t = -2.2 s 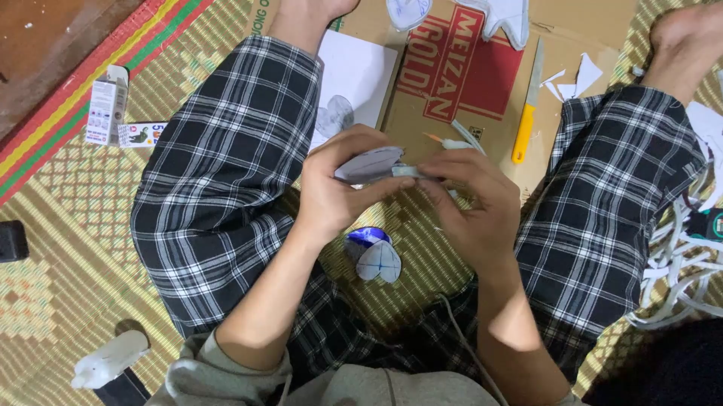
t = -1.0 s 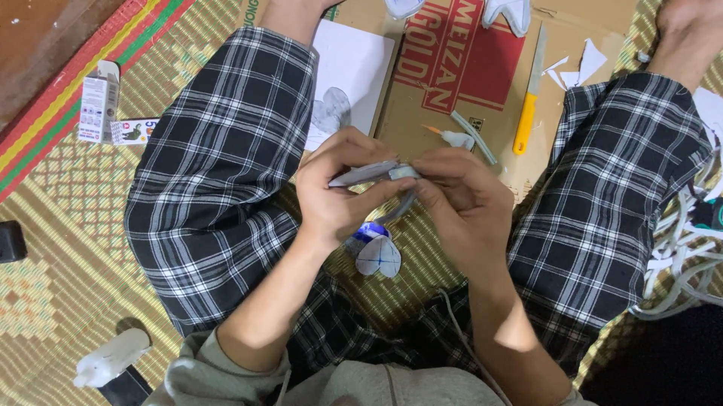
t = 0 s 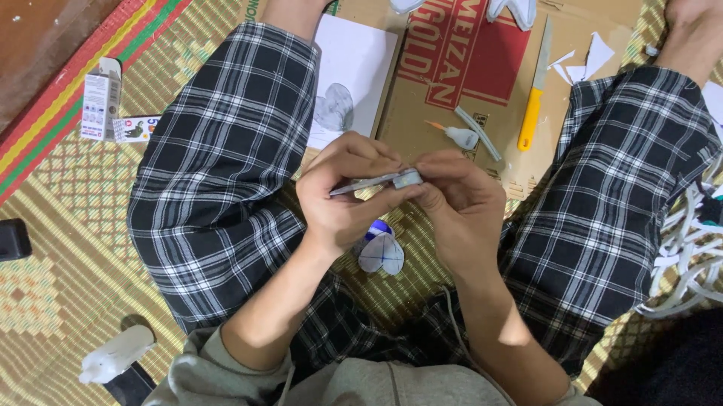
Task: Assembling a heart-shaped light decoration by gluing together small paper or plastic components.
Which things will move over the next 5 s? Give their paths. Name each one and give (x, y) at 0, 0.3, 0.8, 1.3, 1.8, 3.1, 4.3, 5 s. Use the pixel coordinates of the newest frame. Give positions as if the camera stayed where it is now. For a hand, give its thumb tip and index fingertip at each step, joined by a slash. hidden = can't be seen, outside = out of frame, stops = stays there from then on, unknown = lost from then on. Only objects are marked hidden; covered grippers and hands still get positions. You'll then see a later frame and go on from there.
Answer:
paper heart cutout with white strip attached: (371, 182) (371, 182) (356, 171) (345, 164) (352, 165) (374, 166) (378, 167) (381, 166)
small white glue bottle with orange nozzle: (460, 136) (460, 136) (460, 136) (464, 138) (464, 136) (480, 168) (462, 172) (462, 176)
left hand: (417, 187)/(392, 170) (419, 190)/(395, 172) (400, 178)/(374, 161) (393, 173)/(367, 157) (397, 172)/(369, 158) (411, 178)/(396, 154) (413, 178)/(402, 156) (414, 178)/(403, 153)
right hand: (413, 184)/(419, 170) (412, 185)/(421, 172) (476, 127)/(479, 115) (457, 147)/(460, 126) (458, 145)/(470, 121) (500, 169)/(536, 165) (485, 166)/(516, 165) (482, 168)/(511, 173)

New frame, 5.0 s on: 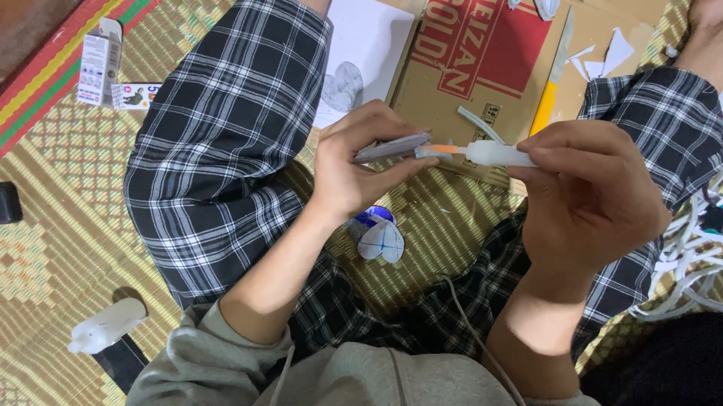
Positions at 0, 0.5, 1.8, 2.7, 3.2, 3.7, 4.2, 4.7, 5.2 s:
paper heart cutout with white strip attached: (395, 148) (396, 149) (398, 149) (398, 149) (378, 130) (370, 125) (339, 114) (441, 81) (535, 30)
small white glue bottle with orange nozzle: (498, 155) (496, 155) (507, 147) (499, 151) (558, 89) (468, 119) (462, 120) stops
left hand: (429, 162)/(421, 135) (430, 164)/(421, 141) (429, 164)/(422, 141) (431, 163)/(421, 143) (420, 150)/(400, 119) (416, 144)/(391, 120) (394, 123)/(370, 110) (339, 64)/(303, 5) (402, 119)/(359, 44)
right hand: (505, 153)/(537, 159) (504, 153)/(537, 158) (508, 148)/(544, 154) (515, 152)/(543, 157) (580, 98)/(576, 92) (478, 127)/(478, 117) (489, 120)/(490, 107) (468, 136)/(480, 107) (490, 126)/(504, 100)

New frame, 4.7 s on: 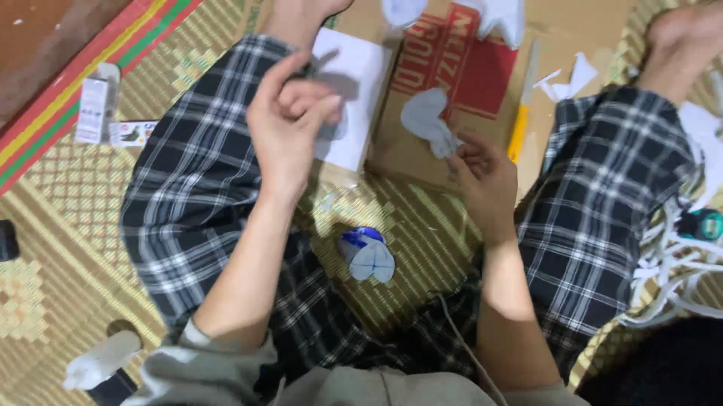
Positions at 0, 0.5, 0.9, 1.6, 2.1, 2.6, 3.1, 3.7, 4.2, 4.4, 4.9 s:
paper heart cutout with white strip attached: (426, 115) (499, 73) (499, 73) (499, 73) (504, 71) (513, 46) (487, 48) (439, 65) (434, 76) (429, 126) (381, 164)
left hand: (335, 103)/(303, 56) (390, 148)/(351, 87) (405, 170)/(375, 108) (389, 173)/(383, 146) (380, 145)/(369, 121) (384, 151)/(354, 99) (366, 149)/(346, 106) (302, 117)/(319, 88) (305, 115)/(325, 101) (327, 119)/(333, 118) (410, 174)/(398, 142)
right hand: (453, 163)/(462, 137) (468, 153)/(478, 130) (415, 194)/(435, 166) (543, 139)/(533, 140) (484, 138)/(489, 126) (527, 135)/(540, 117) (528, 137)/(531, 125) (490, 145)/(498, 128) (495, 146)/(501, 133) (492, 163)/(499, 146) (466, 157)/(466, 152)

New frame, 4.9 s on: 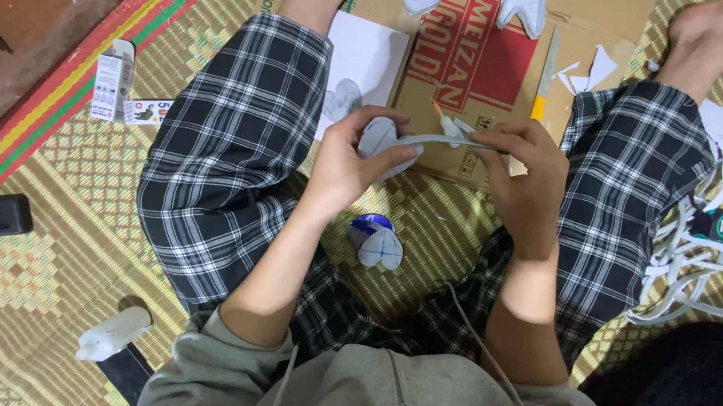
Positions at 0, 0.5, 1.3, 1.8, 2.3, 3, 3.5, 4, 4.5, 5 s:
paper heart cutout with white strip attached: (386, 145) (384, 141) (379, 143) (381, 147) (381, 152) stops
left hand: (417, 155)/(405, 122) (418, 147)/(404, 122) (414, 146)/(392, 129) (417, 151)/(395, 135) (408, 158)/(385, 143) (404, 157)/(383, 143) (406, 164)/(391, 149) (422, 177)/(387, 161) (425, 184)/(396, 157) (423, 172)/(389, 150)
right hand: (476, 139)/(476, 134) (442, 146)/(444, 138) (414, 158)/(422, 140) (413, 161)/(423, 141) (411, 167)/(424, 147) (407, 175)/(419, 149) (409, 175)/(415, 158) (407, 178)/(416, 162) stops

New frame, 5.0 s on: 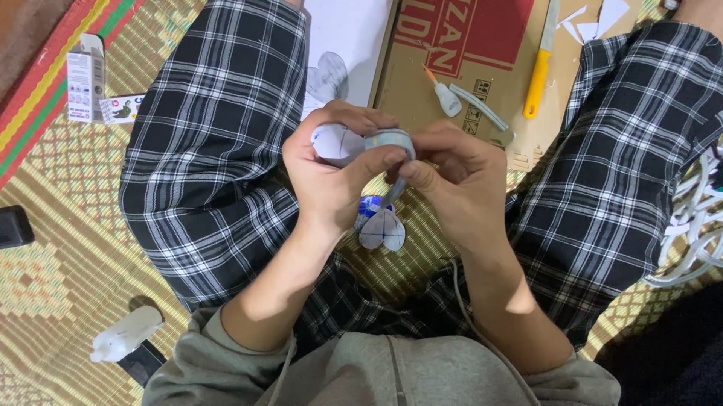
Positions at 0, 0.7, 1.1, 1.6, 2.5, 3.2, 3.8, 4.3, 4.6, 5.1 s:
paper heart cutout with white strip attached: (357, 143) (355, 142) (359, 146) (357, 146) (336, 134) (331, 148) (355, 160) (361, 167) (366, 171) (368, 171)
small white glue bottle with orange nozzle: (447, 99) (447, 99) (447, 99) (447, 99) (447, 99) (452, 89) (584, 105) (527, 143) (509, 158) (502, 159)
left hand: (407, 156)/(367, 134) (399, 153)/(366, 130) (403, 162)/(369, 139) (405, 155)/(367, 140) (390, 142)/(348, 133) (391, 161)/(348, 149) (405, 178)/(358, 128) (410, 183)/(359, 129) (412, 183)/(363, 130) (414, 185)/(367, 134)
right hand: (399, 165)/(404, 142) (388, 177)/(398, 149) (392, 176)/(402, 152) (390, 181)/(402, 153) (468, 105)/(475, 87) (456, 102)/(460, 89) (581, 128)/(617, 97) (537, 162)/(578, 153) (528, 163)/(568, 168) (519, 168)/(561, 170)

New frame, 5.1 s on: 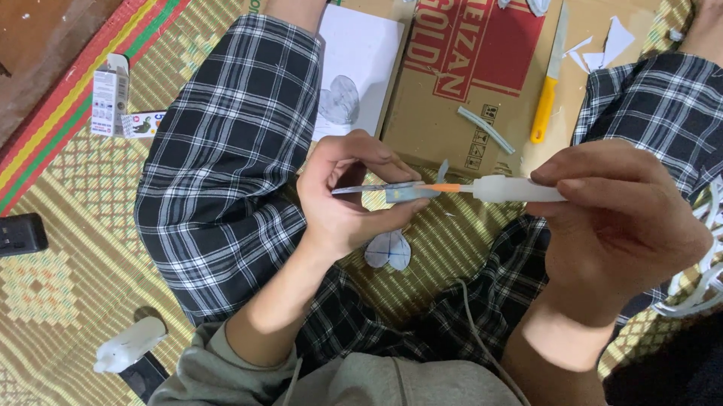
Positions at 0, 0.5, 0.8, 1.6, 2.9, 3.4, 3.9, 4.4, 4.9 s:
paper heart cutout with white strip attached: (378, 189) (381, 195) (382, 198) (382, 203) (383, 205) (384, 205) (383, 205) (383, 205) (375, 194)
small white glue bottle with orange nozzle: (512, 189) (512, 192) (515, 196) (512, 201) (506, 205) (514, 209) (509, 206) (504, 205) (514, 200)
left hand: (423, 204)/(379, 154) (426, 206)/(386, 160) (425, 208)/(387, 163) (429, 211)/(392, 168) (430, 211)/(395, 169) (430, 211)/(397, 175) (431, 212)/(396, 173) (430, 212)/(397, 176) (420, 211)/(374, 160)
right hand: (527, 190)/(569, 195) (531, 192)/(572, 200) (536, 195)/(579, 204) (547, 186)/(593, 201) (550, 194)/(587, 211) (566, 192)/(586, 216) (551, 189)/(586, 212) (543, 195)/(588, 208) (550, 192)/(591, 202)

